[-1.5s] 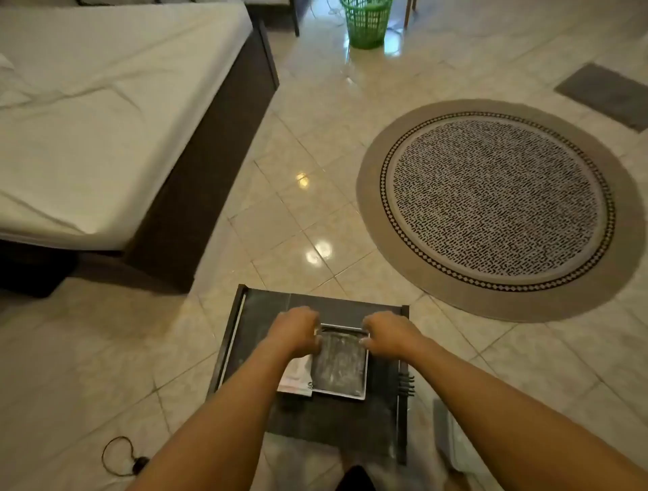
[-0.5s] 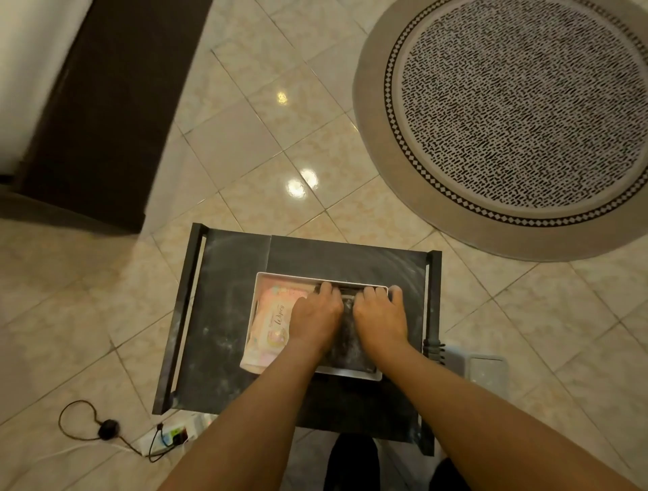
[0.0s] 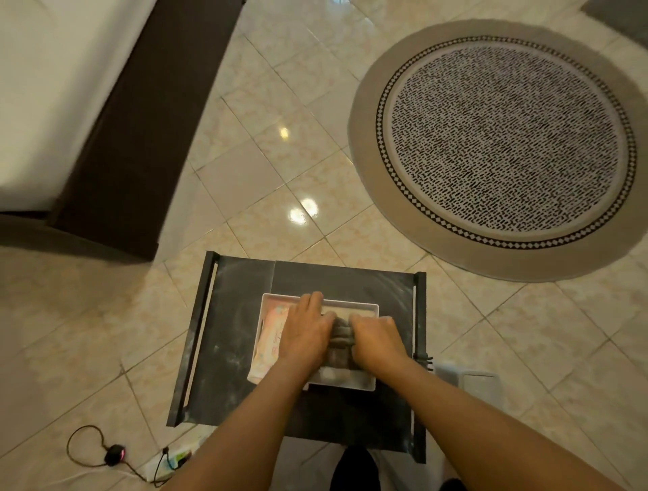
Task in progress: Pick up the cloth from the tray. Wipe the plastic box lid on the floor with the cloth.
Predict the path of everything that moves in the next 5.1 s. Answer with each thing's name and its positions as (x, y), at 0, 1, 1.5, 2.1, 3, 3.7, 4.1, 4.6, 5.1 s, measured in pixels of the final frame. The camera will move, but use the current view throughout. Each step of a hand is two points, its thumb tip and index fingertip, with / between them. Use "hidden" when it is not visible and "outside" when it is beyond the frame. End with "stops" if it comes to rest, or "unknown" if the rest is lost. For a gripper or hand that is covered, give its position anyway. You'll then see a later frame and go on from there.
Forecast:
folded grey cloth: (340, 344) outside (587, 303) (500, 329) (523, 488) (488, 414) (489, 417) (479, 408) (478, 405)
lidded grey plastic box: (478, 392) (478, 392) (478, 392) (478, 392) (478, 392) (478, 392) (478, 392) (464, 409) (463, 408)
left hand: (335, 338)/(332, 327) (592, 227)/(634, 204) (564, 316)/(547, 261) (484, 330)/(483, 293) (501, 475)/(505, 437) (483, 421)/(478, 386) (481, 418)/(484, 386) (492, 416)/(496, 389) (491, 414)/(490, 384)
right hand: (345, 342)/(348, 330) outside (616, 322)/(594, 274) (517, 341)/(506, 308) (540, 484)/(527, 444) (501, 418)/(492, 388) (507, 402)/(504, 379) (499, 407)/(495, 379) (497, 408)/(496, 380)

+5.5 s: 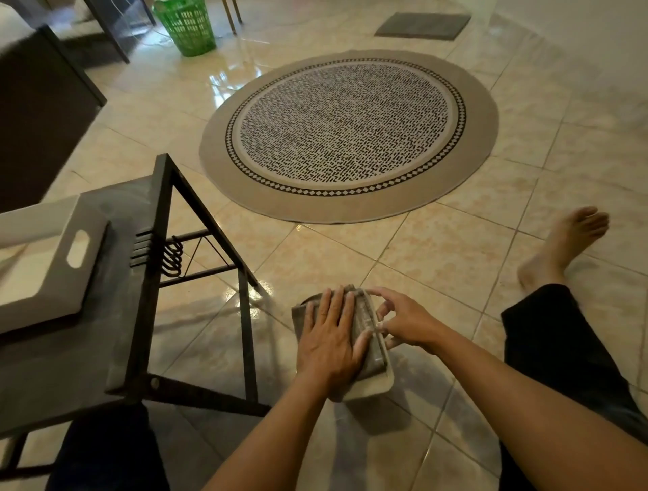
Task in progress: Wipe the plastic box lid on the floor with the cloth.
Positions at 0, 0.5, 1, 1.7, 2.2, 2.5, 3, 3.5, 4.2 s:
folded grey cloth: (342, 334) (331, 318) (332, 330) (341, 336) (334, 326) (333, 328) (324, 318) (330, 332) (318, 326)
lidded grey plastic box: (361, 364) (354, 359) (361, 357) (356, 368) (353, 363) (353, 364) (352, 355) (350, 348) (348, 342)
left hand: (367, 328)/(347, 290) (354, 331)/(353, 296) (358, 334)/(353, 302) (367, 341)/(348, 300) (363, 324)/(354, 288) (361, 326)/(351, 290) (348, 318)/(333, 283) (354, 332)/(334, 295) (335, 324)/(317, 290)

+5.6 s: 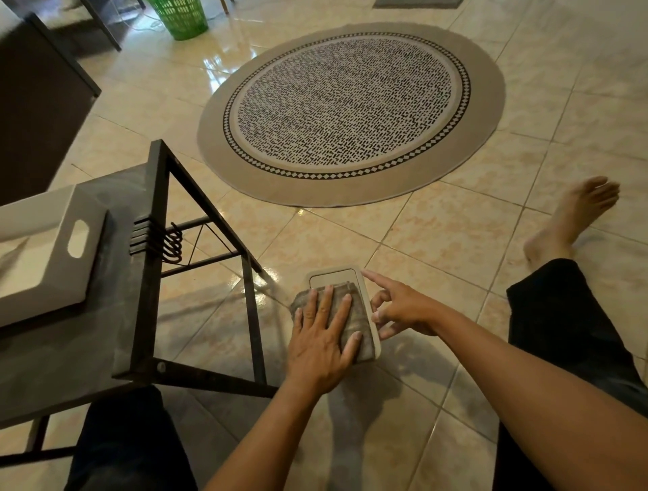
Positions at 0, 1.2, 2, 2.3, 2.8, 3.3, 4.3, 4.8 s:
folded grey cloth: (332, 324) (323, 308) (329, 310) (332, 329) (327, 323) (323, 318) (334, 310) (328, 314)
lidded grey plastic box: (344, 318) (351, 320) (346, 323) (339, 308) (344, 300) (344, 305) (330, 320) (326, 317)
left hand: (357, 332)/(344, 291) (347, 312)/(331, 278) (358, 304)/(341, 271) (358, 337)/(335, 304) (358, 323)/(346, 288) (357, 314)/(341, 279) (366, 306)/(349, 270) (360, 310)/(345, 274)
right hand: (377, 318)/(361, 270) (376, 320)/(358, 271) (378, 320)/(357, 272) (373, 320)/(361, 273) (379, 258)/(370, 246) (380, 277)/(360, 252) (377, 299)/(359, 271) (378, 303)/(361, 267)

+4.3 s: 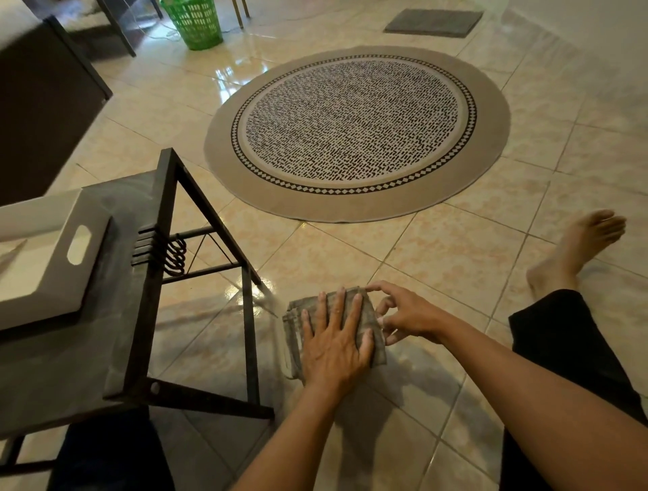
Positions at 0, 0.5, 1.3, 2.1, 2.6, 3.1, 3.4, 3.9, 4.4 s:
folded grey cloth: (335, 331) (328, 335) (304, 342) (331, 340) (328, 328) (310, 340) (297, 326) (289, 334) (313, 336)
lidded grey plastic box: (330, 341) (326, 338) (331, 333) (324, 338) (322, 333) (330, 328) (327, 330) (325, 329) (328, 315)
left hand: (368, 329)/(353, 290) (362, 333)/(348, 294) (332, 340)/(311, 305) (369, 343)/(360, 304) (362, 326)/(353, 290) (344, 335)/(328, 301) (331, 319)/(315, 285) (313, 320)/(288, 290) (351, 333)/(331, 298)
right hand: (380, 322)/(362, 292) (381, 326)/(364, 288) (377, 323)/(362, 294) (384, 332)/(362, 295) (378, 331)/(361, 290) (368, 327)/(354, 294) (368, 326)/(355, 293) (369, 326)/(358, 293) (373, 305)/(370, 283)

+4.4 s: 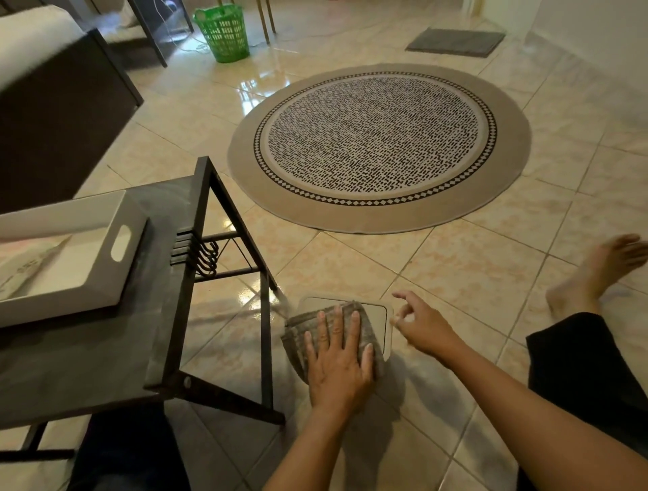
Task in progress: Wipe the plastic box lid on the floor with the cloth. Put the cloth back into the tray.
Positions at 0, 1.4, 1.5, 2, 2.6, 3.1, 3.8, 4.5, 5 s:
folded grey cloth: (331, 343) (349, 341) (347, 340) (351, 327) (359, 349) (356, 354) (366, 330) (331, 290) (2, 237)
lidded grey plastic box: (346, 324) (365, 349) (364, 350) (368, 356) (360, 344) (358, 336) (370, 350) (367, 340) (367, 340)
left hand: (368, 343)/(351, 307) (377, 340)/(360, 304) (375, 340)/(358, 304) (377, 321)/(361, 288) (390, 341)/(373, 306) (384, 345)/(364, 310) (350, 318)/(329, 320) (325, 269)/(313, 257) outside
right hand: (391, 317)/(389, 295) (387, 323)/(365, 289) (387, 324)/(367, 292) (393, 329)/(373, 293) (395, 328)/(375, 295) (392, 323)/(376, 292) (396, 314)/(382, 284) (342, 262)/(348, 230) (93, 220)/(75, 196)

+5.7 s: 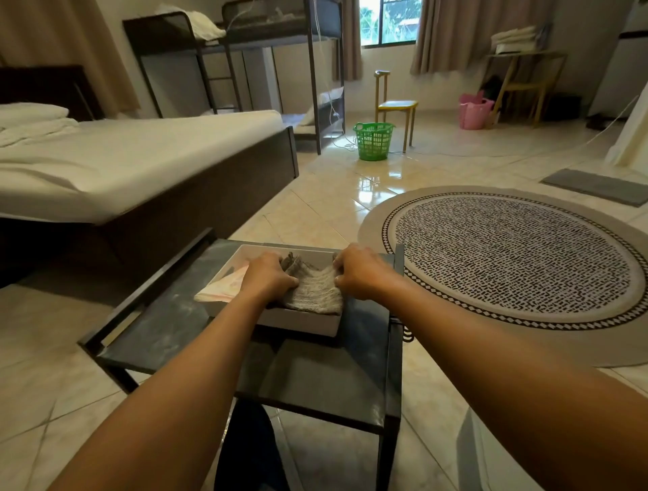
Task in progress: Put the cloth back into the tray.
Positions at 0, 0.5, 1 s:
pink pack of wet wipes: (226, 286) (246, 285) (247, 281)
left hand: (297, 282)/(288, 277) (240, 273)/(197, 259) (220, 284)/(218, 282)
right hand: (339, 280)/(336, 275) (306, 299)/(326, 308) (306, 302)/(327, 310)

